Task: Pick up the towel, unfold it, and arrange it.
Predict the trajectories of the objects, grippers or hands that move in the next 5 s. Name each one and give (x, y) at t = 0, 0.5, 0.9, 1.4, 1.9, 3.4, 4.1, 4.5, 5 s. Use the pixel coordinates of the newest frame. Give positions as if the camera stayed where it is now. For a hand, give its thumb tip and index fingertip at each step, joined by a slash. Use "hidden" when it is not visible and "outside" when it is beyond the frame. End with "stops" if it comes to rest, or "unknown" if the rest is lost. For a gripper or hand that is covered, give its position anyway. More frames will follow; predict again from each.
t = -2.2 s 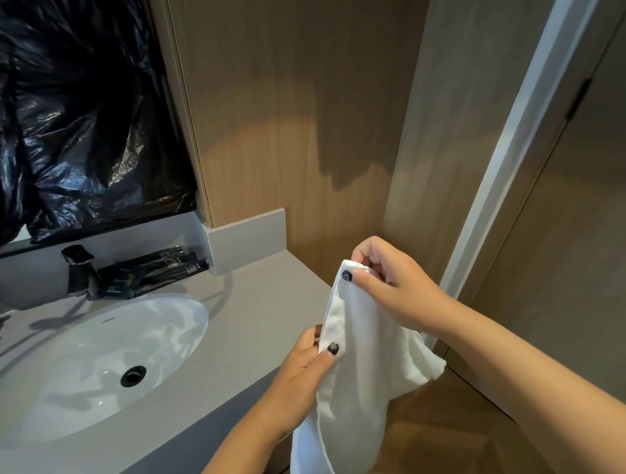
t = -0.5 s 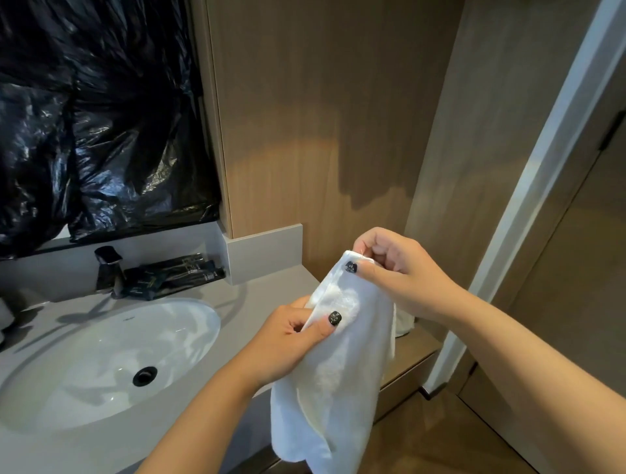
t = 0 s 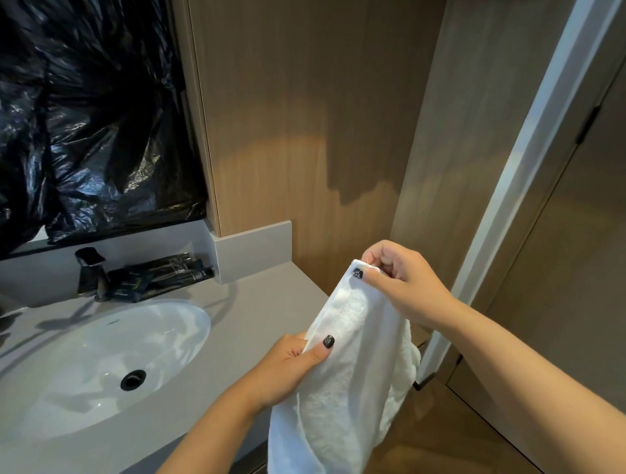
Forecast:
white hand towel: (347, 371) (356, 365) (354, 372) (357, 354) (333, 361) (262, 328) (266, 334) (248, 315) (253, 315)
left hand: (333, 338)/(339, 355) (322, 356)/(321, 367) (304, 367)/(285, 384) (272, 350)/(259, 370) (237, 328)/(241, 329) (218, 293)/(200, 281) (239, 301)/(228, 287) (296, 315)/(289, 294) (296, 318)/(285, 306)
right hand: (358, 269)/(364, 273) (379, 258)/(384, 261) (400, 255)/(405, 260) (434, 253)/(437, 259) (427, 284)/(426, 287) (290, 274)/(289, 259) (292, 290)/(292, 276) (333, 305)/(333, 296) (326, 333)/(323, 334)

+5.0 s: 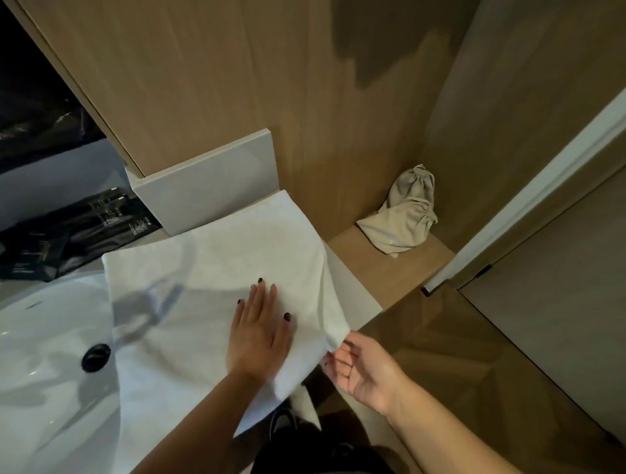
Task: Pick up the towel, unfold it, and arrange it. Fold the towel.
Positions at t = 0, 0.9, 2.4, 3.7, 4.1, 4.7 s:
white hand towel: (215, 318) (226, 314) (234, 327) (244, 324) (244, 325) (247, 329)
left hand: (285, 315)/(270, 282) (296, 320)/(282, 285) (203, 426)/(168, 391) (255, 409)/(240, 369) outside/(206, 396) (192, 470)/(206, 420)
right hand: (332, 336)/(328, 344) (381, 342)/(377, 330) (239, 423)/(223, 369) (279, 385)/(264, 344) (325, 382)/(303, 325) (332, 374)/(288, 359)

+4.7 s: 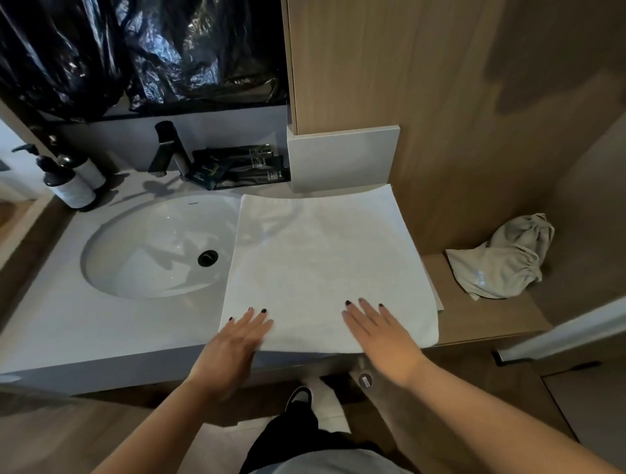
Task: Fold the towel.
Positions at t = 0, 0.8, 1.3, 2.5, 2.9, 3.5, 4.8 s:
white hand towel: (323, 269) (327, 249) (324, 236) (327, 241) (332, 235) (322, 240) (326, 298)
left hand: (251, 340)/(272, 313) (223, 240)/(230, 251) (238, 189)/(238, 204) (297, 224)/(295, 201) (304, 232)/(299, 210) (275, 245)/(264, 223) (269, 364)/(284, 318)
right hand: (375, 338)/(344, 306) (440, 240)/(435, 247) (409, 189)/(415, 201) (344, 219)/(354, 197) (317, 229)/(320, 211) (366, 234)/(387, 213) (402, 336)/(380, 289)

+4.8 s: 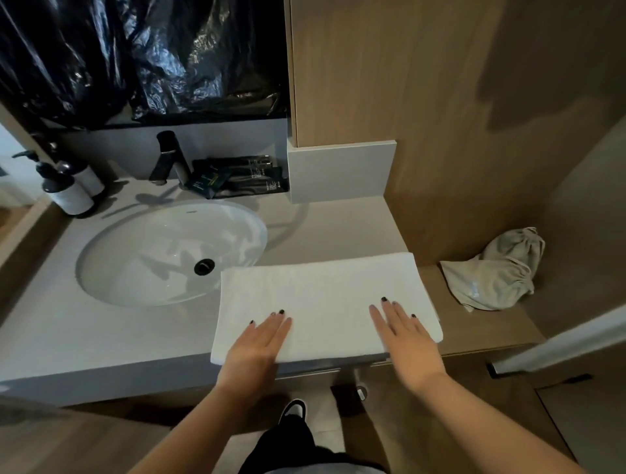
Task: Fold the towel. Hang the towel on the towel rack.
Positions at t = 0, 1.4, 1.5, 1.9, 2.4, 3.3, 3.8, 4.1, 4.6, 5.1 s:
white hand towel: (323, 308) (320, 288) (320, 289) (316, 288) (315, 292) (335, 303) (368, 307) (395, 253) outside hidden
left hand: (266, 375)/(281, 328) (238, 281)/(220, 290) (236, 289)/(220, 291) (299, 277)/(295, 261) (282, 288)/(268, 269) (340, 281)/(320, 285) (360, 284)/(350, 291) (390, 223)/(393, 224) unknown
right hand: (399, 346)/(377, 299) (399, 255)/(411, 273) (397, 256)/(411, 269) (312, 289)/(308, 260) (363, 278)/(376, 254) (362, 303)/(367, 305) (388, 278)/(396, 266) (427, 203)/(435, 182) unknown

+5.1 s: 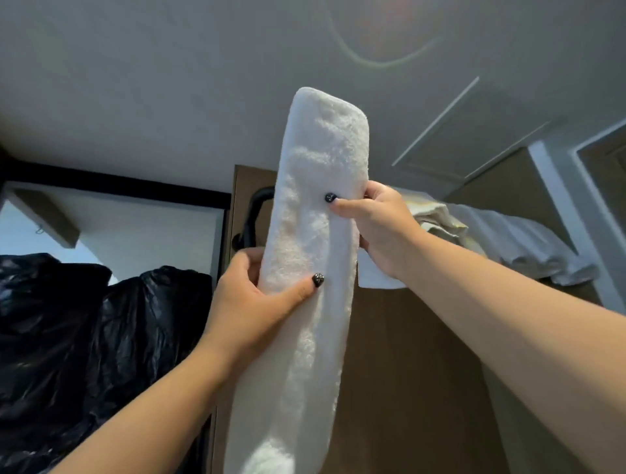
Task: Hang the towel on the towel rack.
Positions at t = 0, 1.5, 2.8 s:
white hand towel: (303, 283) (343, 215) (335, 225)
left hand: (322, 281)/(278, 256) (322, 232)/(295, 209) (327, 221)/(339, 228)
right hand: (330, 210)/(328, 196) (290, 166)/(305, 190) (359, 226)/(358, 211)

